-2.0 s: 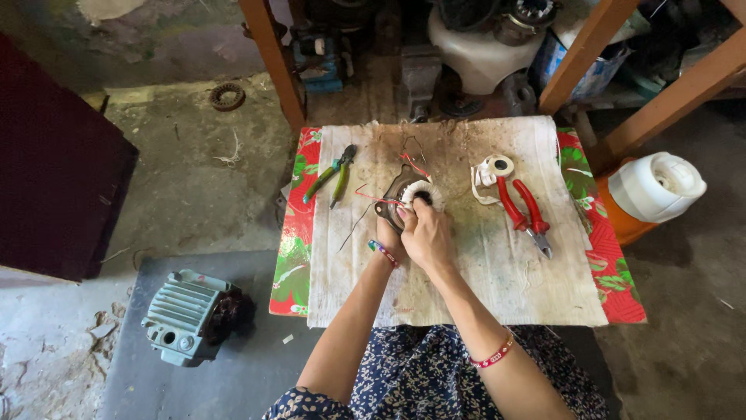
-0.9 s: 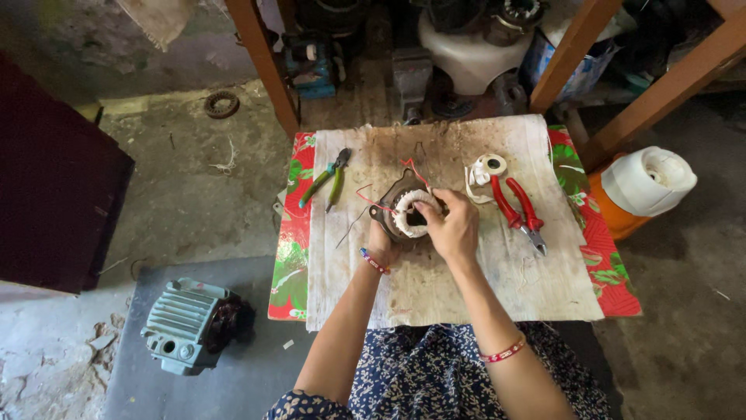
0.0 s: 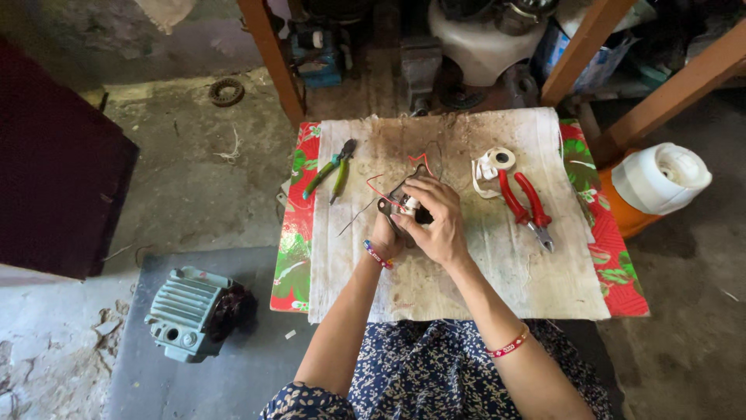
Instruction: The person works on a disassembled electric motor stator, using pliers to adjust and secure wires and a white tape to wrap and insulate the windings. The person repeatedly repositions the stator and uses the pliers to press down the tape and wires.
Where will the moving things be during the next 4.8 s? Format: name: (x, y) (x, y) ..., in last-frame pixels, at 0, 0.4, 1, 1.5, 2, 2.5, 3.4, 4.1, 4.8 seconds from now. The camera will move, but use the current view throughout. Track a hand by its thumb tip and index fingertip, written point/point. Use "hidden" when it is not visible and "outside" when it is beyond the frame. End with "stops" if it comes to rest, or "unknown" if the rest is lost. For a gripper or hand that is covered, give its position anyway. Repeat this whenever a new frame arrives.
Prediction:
motor stator with white-taped windings: (410, 202) (411, 202) (400, 197) (412, 192) (429, 203) (441, 203) stops
left hand: (393, 193)/(416, 192) (388, 194)/(415, 193) (387, 179)/(413, 178) (392, 181)/(421, 185) (405, 181)/(431, 189) (392, 196)/(405, 210) (447, 227)/(418, 185) (440, 223)/(421, 185) (445, 224)/(413, 183)
right hand: (397, 215)/(408, 188) (397, 207)/(403, 191) (419, 216)/(436, 178) (461, 192)/(470, 179) (461, 202)/(461, 204) (477, 193)/(480, 205) (459, 207)/(474, 181) (468, 199)/(468, 188) (475, 198)/(473, 185)

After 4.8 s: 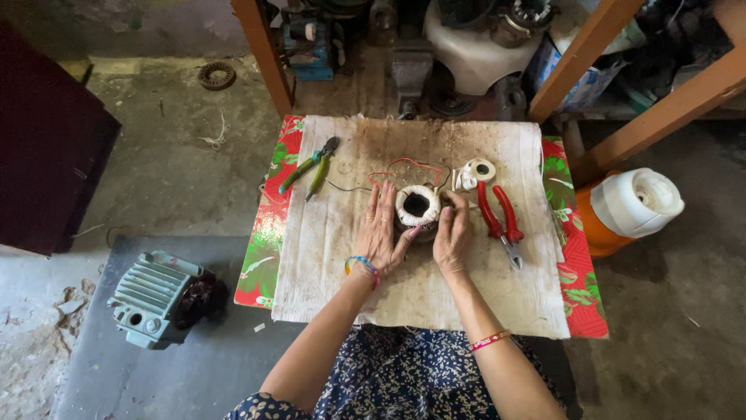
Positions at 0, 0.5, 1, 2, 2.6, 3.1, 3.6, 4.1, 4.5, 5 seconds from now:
left hand: (417, 230)/(389, 186) (417, 233)/(395, 186) (418, 234)/(396, 188) (418, 237)/(391, 185) (418, 234)/(397, 186) (415, 235)/(392, 186) (415, 233)/(392, 185) (417, 243)/(392, 188) (401, 221)/(392, 185) (396, 215)/(397, 188)
right hand: (449, 206)/(449, 193) (423, 220)/(440, 189) (420, 219)/(437, 190) (411, 221)/(432, 190) (412, 218)/(432, 191) (417, 218)/(439, 199) (421, 218)/(440, 200) (422, 217)/(440, 198) (437, 214)/(441, 198) (420, 219)/(439, 192)

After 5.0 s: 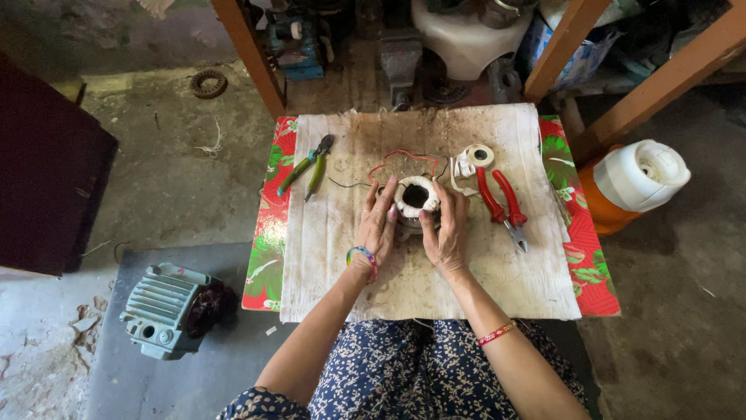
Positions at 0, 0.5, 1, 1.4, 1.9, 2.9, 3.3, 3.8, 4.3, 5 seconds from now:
left hand: (395, 208)/(395, 181) (387, 215)/(402, 185) (391, 211)/(403, 186) (393, 211)/(402, 186) (393, 210)/(402, 185) (398, 213)/(404, 190) (399, 213)/(406, 191) (400, 215)/(391, 181) (380, 190)/(382, 202) (395, 171)/(394, 198)
right hand: (419, 209)/(436, 181) (396, 217)/(411, 199) (397, 211)/(406, 200) (399, 209)/(407, 208) (393, 225)/(410, 197) (404, 216)/(410, 202) (407, 213)/(410, 202) (414, 211)/(426, 188) (446, 192)/(448, 183) (447, 193)/(446, 184)

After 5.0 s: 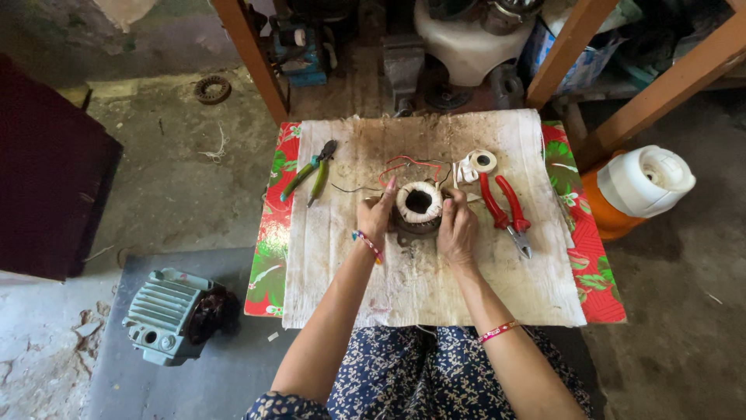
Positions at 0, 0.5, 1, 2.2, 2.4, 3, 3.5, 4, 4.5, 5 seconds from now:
motor stator with white-taped windings: (417, 207) (420, 214) (420, 217) (419, 221) (419, 222) (419, 222) (419, 215) stops
left hand: (396, 178)/(396, 204) (409, 177)/(398, 200) (416, 172)/(400, 196) (396, 159)/(388, 189) (397, 159)/(384, 194) (392, 155)/(383, 193) (375, 156)/(381, 191) (416, 222)/(384, 184) (423, 230)/(384, 189) (433, 239)/(390, 190)
right hand: (448, 200)/(447, 190) (434, 206)/(441, 191) (436, 211)/(444, 192) (435, 215)/(442, 195) (435, 216)/(441, 197) (435, 213)/(440, 198) (450, 199)/(442, 199) (452, 195)/(444, 196) (441, 200)/(436, 187) (440, 203)/(438, 189)

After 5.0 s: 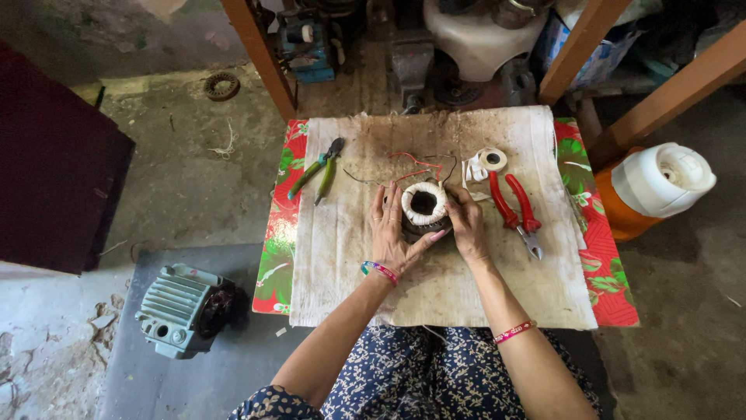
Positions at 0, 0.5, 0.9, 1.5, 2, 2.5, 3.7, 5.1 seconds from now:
red-handled pliers: (516, 213) (516, 213) (516, 213) (516, 213) (507, 198) (444, 199) (517, 208) (487, 235)
left hand: (440, 236)/(397, 187) (446, 238)/(392, 185) (447, 235)/(395, 182) (437, 225)/(393, 191) stops
right hand: (448, 200)/(446, 186) (451, 195)/(443, 187) (453, 193)/(445, 191) (454, 195)/(451, 196) (491, 214)/(522, 192) (452, 186)/(442, 186) (492, 218)/(515, 192) (482, 225)/(500, 210)

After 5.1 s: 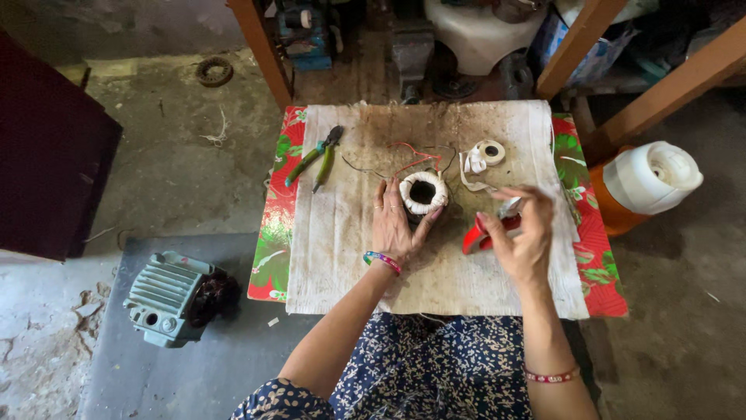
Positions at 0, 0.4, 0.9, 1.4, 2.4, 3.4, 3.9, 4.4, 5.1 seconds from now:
red-handled pliers: (491, 228) (494, 224) (493, 226) (490, 226) (502, 231) (485, 187) (487, 249) (490, 260) (402, 165)
right hand: (485, 217)/(504, 203) (496, 235)/(509, 217) (496, 233)/(501, 213) (488, 237)/(502, 220) (479, 228)/(480, 229) (470, 183)/(487, 156) (491, 252)/(518, 234) (517, 265)/(486, 239) (435, 177)/(418, 147)

